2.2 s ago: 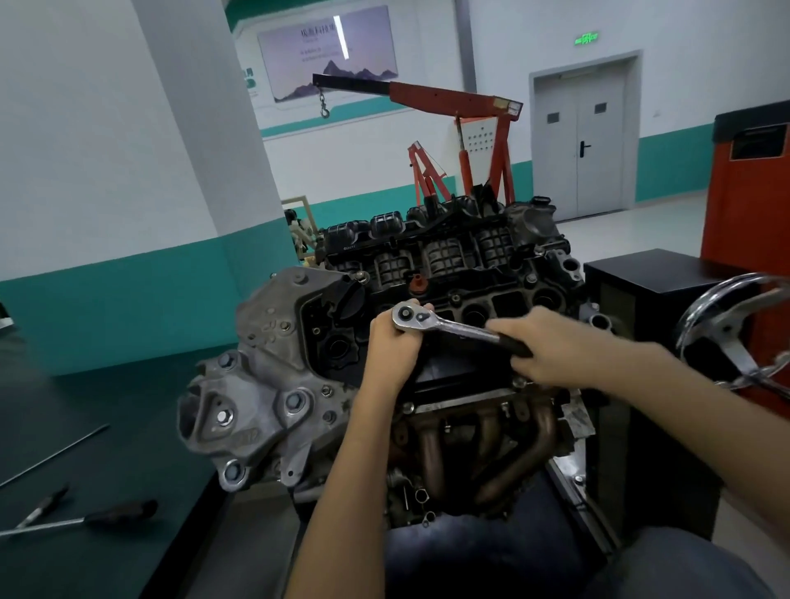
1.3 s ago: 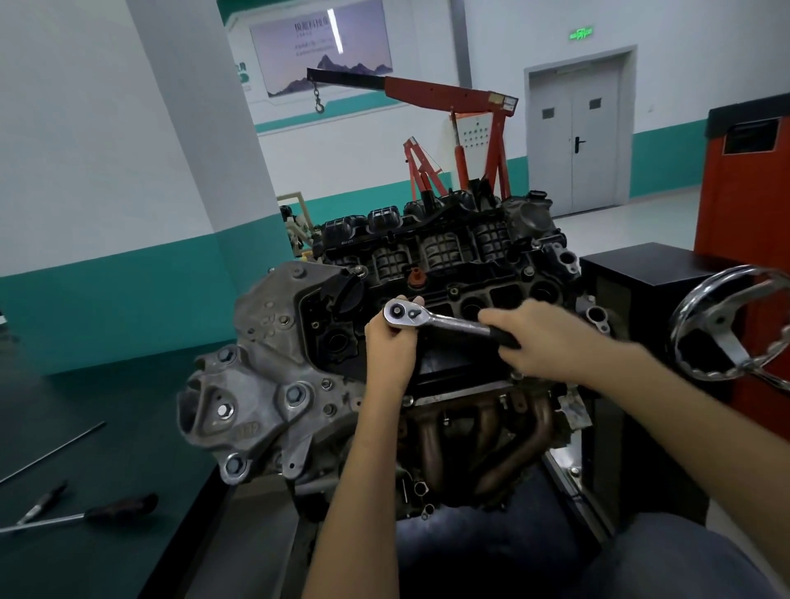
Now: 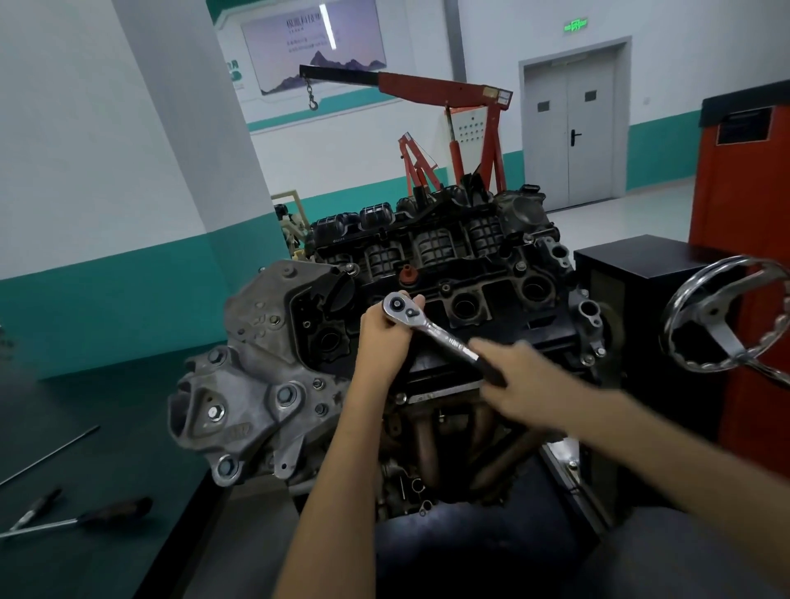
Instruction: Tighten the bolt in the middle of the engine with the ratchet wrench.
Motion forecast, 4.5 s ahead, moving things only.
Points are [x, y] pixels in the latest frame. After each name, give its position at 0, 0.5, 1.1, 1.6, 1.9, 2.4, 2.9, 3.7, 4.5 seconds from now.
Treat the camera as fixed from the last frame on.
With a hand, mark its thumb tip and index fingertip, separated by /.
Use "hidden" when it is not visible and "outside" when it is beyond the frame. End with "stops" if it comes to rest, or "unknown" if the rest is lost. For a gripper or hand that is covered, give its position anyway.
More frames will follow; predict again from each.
chrome ratchet wrench with black grip: [444, 338] [409, 369] [437, 324] [442, 338] [440, 331] [439, 344] [400, 369] [403, 368] [396, 369]
left hand: [420, 299]/[411, 325] [413, 297]/[394, 323] [407, 305]/[414, 314] [411, 318]/[419, 315] [408, 314]/[417, 313] [422, 296]/[404, 323] [407, 296]/[396, 327] stops
right hand: [478, 385]/[463, 368] [411, 429]/[413, 399] [482, 345]/[474, 328] [481, 383]/[465, 365] [482, 368]/[473, 354] [472, 395]/[457, 376] [394, 433]/[395, 403] stops

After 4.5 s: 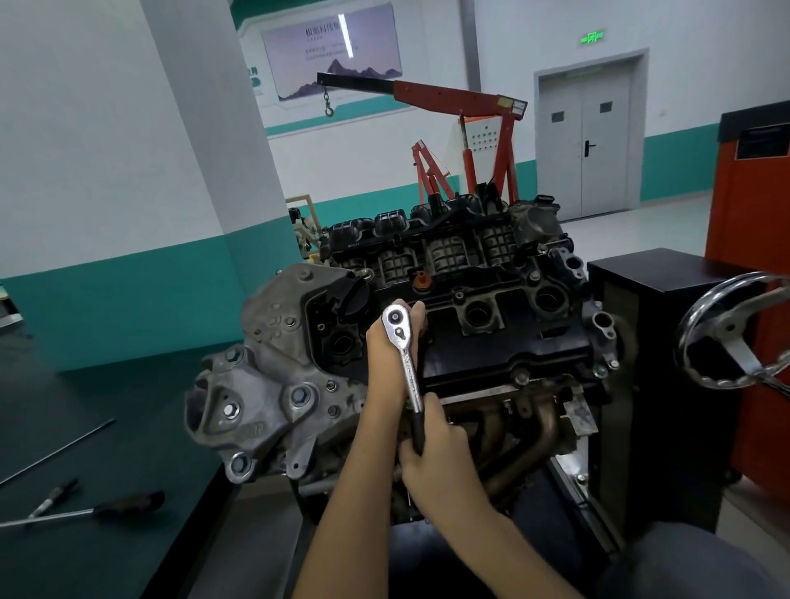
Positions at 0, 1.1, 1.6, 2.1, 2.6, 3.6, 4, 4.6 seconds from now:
chrome ratchet wrench with black grip: [409, 374] [463, 323] [413, 375] [448, 342] [456, 336] [452, 324] [416, 374] [437, 369]
left hand: [422, 303]/[406, 329] [425, 313]/[437, 323] [421, 306]/[408, 332] [422, 310]/[419, 331] [429, 310]/[421, 332] [418, 318]/[433, 313] [421, 305]/[411, 336] [430, 307]/[412, 335]
right hand: [404, 438]/[405, 408] [507, 347]/[485, 324] [412, 434]/[413, 405] [487, 374]/[479, 348] [501, 366]/[485, 344] [503, 342]/[488, 323] [419, 433]/[419, 404] [448, 425]/[453, 413]

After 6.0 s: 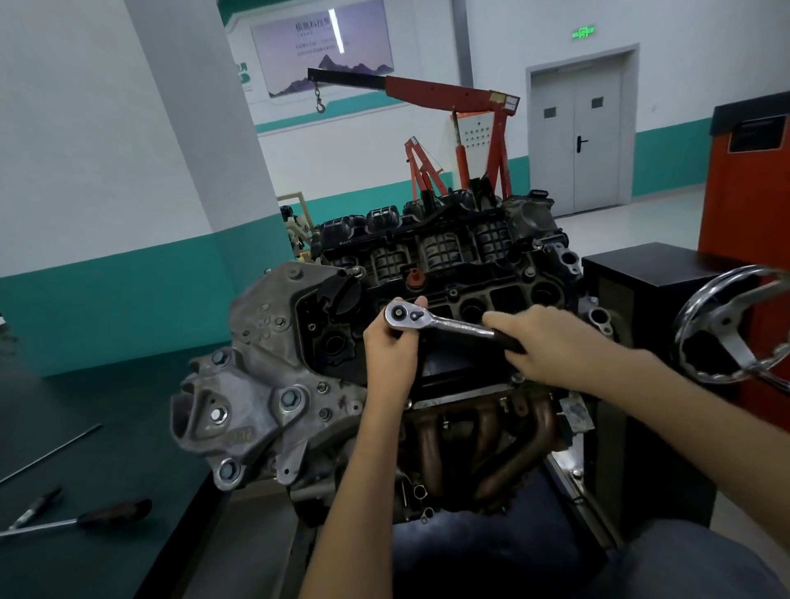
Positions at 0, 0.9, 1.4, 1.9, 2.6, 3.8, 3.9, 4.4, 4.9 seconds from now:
chrome ratchet wrench with black grip: [453, 326] [440, 359] [460, 326] [411, 375] [412, 375] [459, 321] [451, 320] [433, 364] [429, 370]
left hand: [422, 306]/[426, 328] [418, 300]/[401, 328] [425, 305]/[415, 331] [415, 298]/[407, 326] [414, 300]/[399, 326] [421, 312]/[438, 313] [416, 313]/[431, 317] [421, 307]/[408, 332] [418, 306]/[404, 328]
right hand: [504, 344]/[487, 328] [469, 411]/[461, 386] [509, 351]/[487, 336] [410, 440]/[410, 412] [412, 438]/[413, 415] [506, 345]/[487, 322] [501, 331]/[482, 310] [458, 421]/[447, 391] [443, 431]/[444, 399]

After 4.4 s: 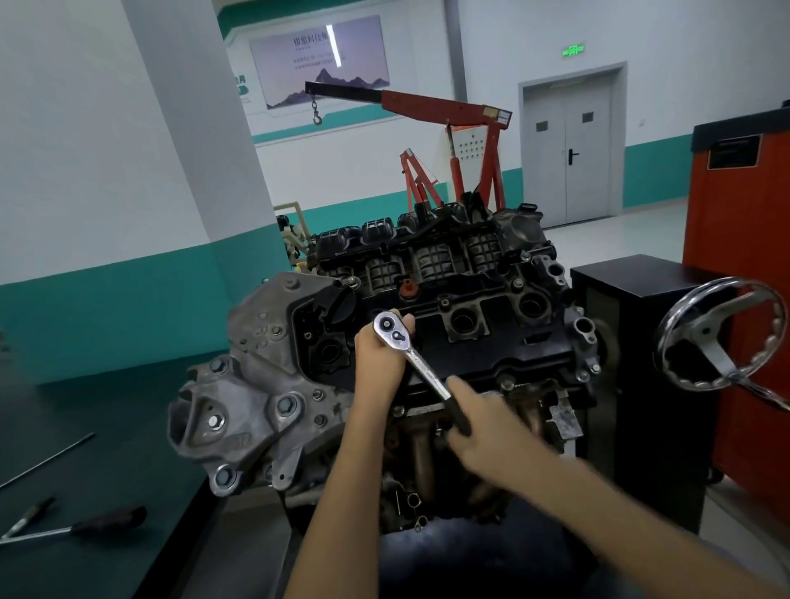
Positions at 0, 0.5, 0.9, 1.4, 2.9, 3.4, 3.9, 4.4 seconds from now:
chrome ratchet wrench with black grip: [425, 372] [421, 377] [448, 347] [396, 384] [407, 382] [440, 336] [425, 366] [406, 378]
left hand: [413, 316]/[400, 340] [410, 316]/[397, 337] [417, 318]/[425, 330] [407, 311]/[394, 339] [416, 309]/[392, 333] [410, 321]/[408, 341] [418, 313]/[396, 341] [407, 309]/[398, 342]
right hand: [449, 427]/[438, 398] [433, 437]/[435, 406] [489, 385]/[469, 356] [394, 449]/[397, 414] [397, 448]/[408, 437] [467, 361]/[486, 360] [435, 422]/[451, 420] [403, 431]/[412, 431]

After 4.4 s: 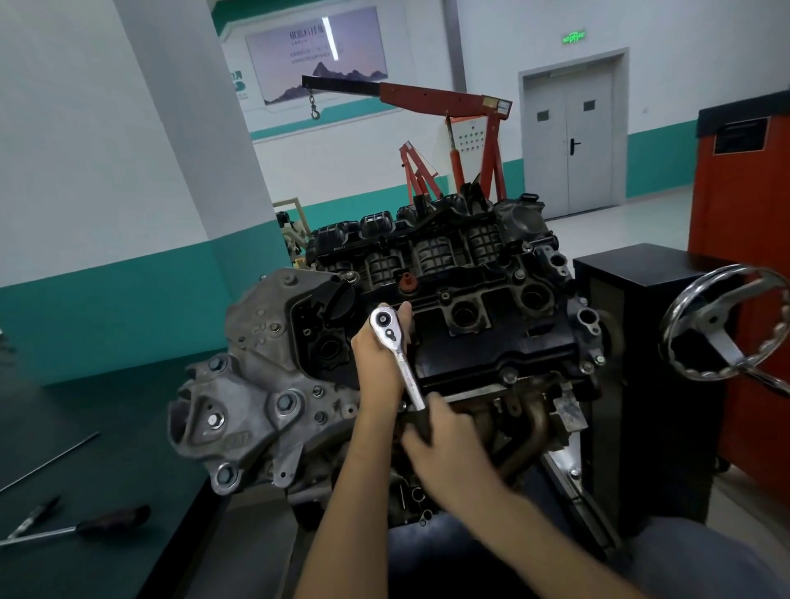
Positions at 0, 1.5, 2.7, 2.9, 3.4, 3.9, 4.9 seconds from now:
chrome ratchet wrench with black grip: [406, 373] [418, 365] [450, 326] [432, 345] [438, 355] [407, 376] [409, 371]
left hand: [406, 303]/[398, 337] [408, 305]/[393, 329] [415, 313]/[422, 324] [411, 311]/[398, 339] [418, 310]/[401, 336] [414, 307]/[397, 334] [411, 307]/[392, 333]
right hand: [404, 427]/[413, 427] [425, 413]/[439, 415] [485, 347]/[483, 336] [463, 377]/[468, 367] [466, 401]/[459, 391] [403, 434]/[409, 425] [409, 426]/[412, 416]

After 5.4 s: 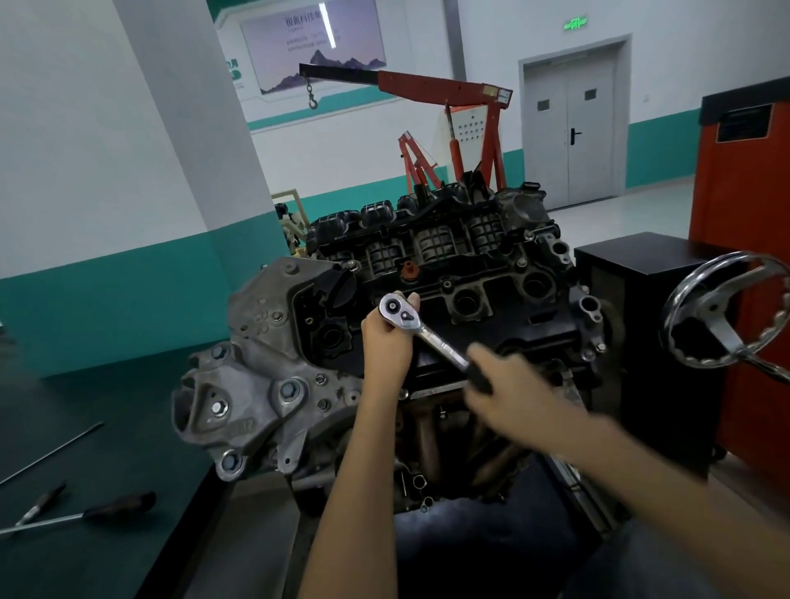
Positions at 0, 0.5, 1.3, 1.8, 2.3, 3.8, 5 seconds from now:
chrome ratchet wrench with black grip: [437, 342] [453, 305] [450, 305] [407, 361] [436, 331] [439, 325] [438, 343]
left hand: [415, 298]/[404, 323] [415, 300]/[427, 311] [411, 303]/[428, 302] [408, 295]/[397, 318] [409, 299]/[403, 319] [408, 306]/[415, 321] [414, 303]/[415, 324]
right hand: [461, 387]/[469, 377] [496, 325]/[478, 311] [489, 317]/[464, 297] [410, 419]/[405, 402] [472, 369]/[471, 351] [480, 349]/[469, 328] [466, 390]/[451, 365]

